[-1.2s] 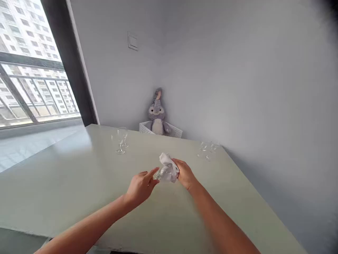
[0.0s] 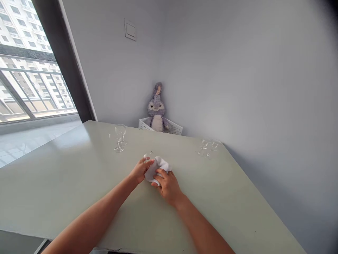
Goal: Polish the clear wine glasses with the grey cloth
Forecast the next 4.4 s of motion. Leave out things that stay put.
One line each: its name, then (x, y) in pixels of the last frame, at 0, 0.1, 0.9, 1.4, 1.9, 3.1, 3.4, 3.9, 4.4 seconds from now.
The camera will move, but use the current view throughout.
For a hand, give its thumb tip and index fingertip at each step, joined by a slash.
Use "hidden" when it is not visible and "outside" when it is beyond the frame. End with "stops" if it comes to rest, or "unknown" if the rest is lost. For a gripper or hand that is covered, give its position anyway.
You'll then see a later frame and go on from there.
grey cloth: (157, 169) (156, 171) (153, 185) (153, 185) (153, 185) (153, 185) (148, 180) (153, 170) (159, 177)
clear wine glass: (151, 162) (149, 162) (151, 156) (190, 148) (196, 146) stops
clear wine glass: (116, 140) (116, 140) (116, 140) (116, 140) (116, 140) (116, 140) (116, 140) (131, 141) (156, 159)
left hand: (153, 160)/(152, 160) (151, 158)/(150, 158) (153, 160)/(146, 148) (161, 167)/(163, 163) (161, 168)/(163, 164) (118, 147)/(111, 145) (119, 143)/(103, 142) (137, 146)/(131, 139) (153, 164)/(151, 151)
right hand: (154, 183)/(153, 177) (153, 186)/(151, 182) (159, 167)/(159, 163) (186, 153)/(185, 156) (191, 151)/(190, 152) (169, 173)/(167, 175) (140, 198)/(151, 192) (163, 167)/(163, 172) (159, 169)/(158, 157)

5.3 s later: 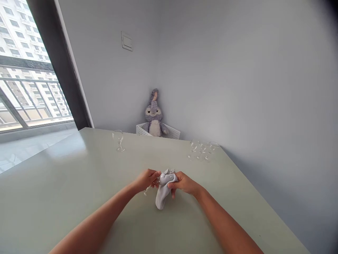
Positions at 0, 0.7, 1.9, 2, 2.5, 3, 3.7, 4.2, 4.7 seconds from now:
grey cloth: (165, 188) (169, 188) (171, 171) (170, 169) (165, 179) (171, 166) (169, 191) stops
clear wine glass: (160, 180) (167, 178) (168, 174) (166, 170) (165, 165) (156, 169) (145, 161) (184, 161) (198, 156)
left hand: (161, 173)/(160, 182) (164, 184)/(164, 181) (162, 180)/(163, 177) (162, 177)/(162, 171) (163, 175)/(163, 164) (153, 163)/(152, 161) (153, 166)/(144, 156) (171, 197)/(173, 175) (171, 199)/(177, 184)
right hand: (169, 185)/(165, 187) (172, 179)/(170, 185) (176, 162)/(170, 165) (179, 161)/(171, 162) (166, 172)/(161, 173) (174, 167)/(170, 171) (170, 173)/(167, 173) (176, 165)/(174, 166) (194, 162)/(194, 167)

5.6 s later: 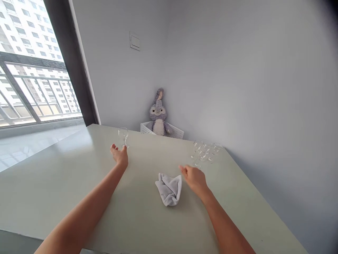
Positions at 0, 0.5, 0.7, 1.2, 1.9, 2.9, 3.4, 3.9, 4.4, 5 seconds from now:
grey cloth: (170, 189) (166, 181) (173, 177) (169, 184) (170, 187) (169, 182) (174, 180) (173, 183) (177, 167) (175, 169)
clear wine glass: (123, 137) (125, 138) (140, 141) (165, 167) (169, 176) (169, 173) (172, 170) (171, 173) (164, 172) (168, 176)
left hand: (125, 146)/(115, 143) (131, 139)/(125, 136) (143, 146)/(139, 142) (164, 173)/(162, 159) (166, 181)/(165, 180) (167, 178)/(167, 171) (169, 178)/(168, 172) (167, 177)/(165, 178) (162, 173)/(161, 179) (167, 182)/(162, 182)
right hand: (182, 167)/(187, 177) (174, 176)/(175, 180) (184, 167)/(182, 167) (174, 176)/(168, 168) (175, 186)/(171, 183) (174, 174)/(172, 175) (177, 173)/(174, 174) (175, 180)/(173, 178) (176, 178)/(171, 172) (174, 173)/(170, 174)

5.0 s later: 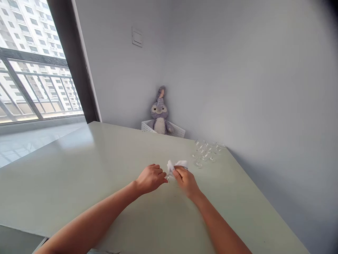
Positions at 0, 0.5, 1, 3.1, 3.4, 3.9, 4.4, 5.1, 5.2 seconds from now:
grey cloth: (176, 167) (174, 169) (169, 180) hidden (184, 196) (178, 193) stops
clear wine glass: (169, 174) (171, 166) (172, 165) (152, 159) (151, 159) (177, 164) (220, 161) (213, 157) (212, 157)
left hand: (168, 181)/(162, 180) (165, 170)/(168, 163) (169, 173)/(170, 160) (160, 164)/(151, 154) (159, 163)/(152, 154) (171, 182)/(164, 160) (169, 187)/(173, 178) (167, 184)/(172, 178) (165, 182)/(170, 175)
right hand: (175, 172)/(171, 172) (183, 166)/(174, 164) (169, 176)/(165, 173) unknown

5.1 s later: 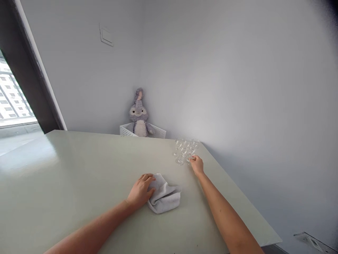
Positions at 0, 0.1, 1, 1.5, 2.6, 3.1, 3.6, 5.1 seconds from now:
grey cloth: (164, 195) (164, 195) (154, 189) (160, 167) (68, 171) (125, 210) hidden (147, 214)
clear wine glass: (182, 155) (182, 155) (182, 155) (182, 155) (182, 155) (182, 155) (182, 155) (150, 155)
left hand: (152, 188)/(156, 180) (150, 186)/(155, 178) (154, 187)/(154, 180) (168, 175)/(167, 165) (76, 175)/(77, 167) (116, 226)/(129, 205) unknown
right hand: (191, 159)/(191, 158) (191, 162)/(191, 161) (168, 180)/(164, 183) (174, 176)/(171, 179) (166, 181)/(165, 186) (169, 181)/(167, 185) (170, 179)/(168, 183) (161, 168)/(159, 160)

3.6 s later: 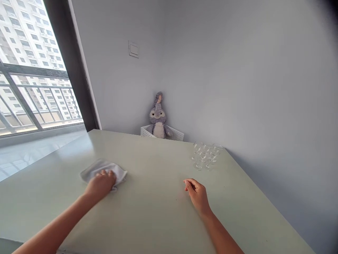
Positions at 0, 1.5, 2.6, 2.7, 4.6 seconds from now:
clear wine glass: (201, 159) (167, 156) (120, 140) stops
clear wine glass: (211, 159) (211, 159) (211, 159) (211, 159) (199, 161)
right hand: (187, 181)/(184, 185) (178, 169)/(176, 161) (185, 159)/(193, 152) (184, 160)/(191, 152) (194, 167)/(197, 163)

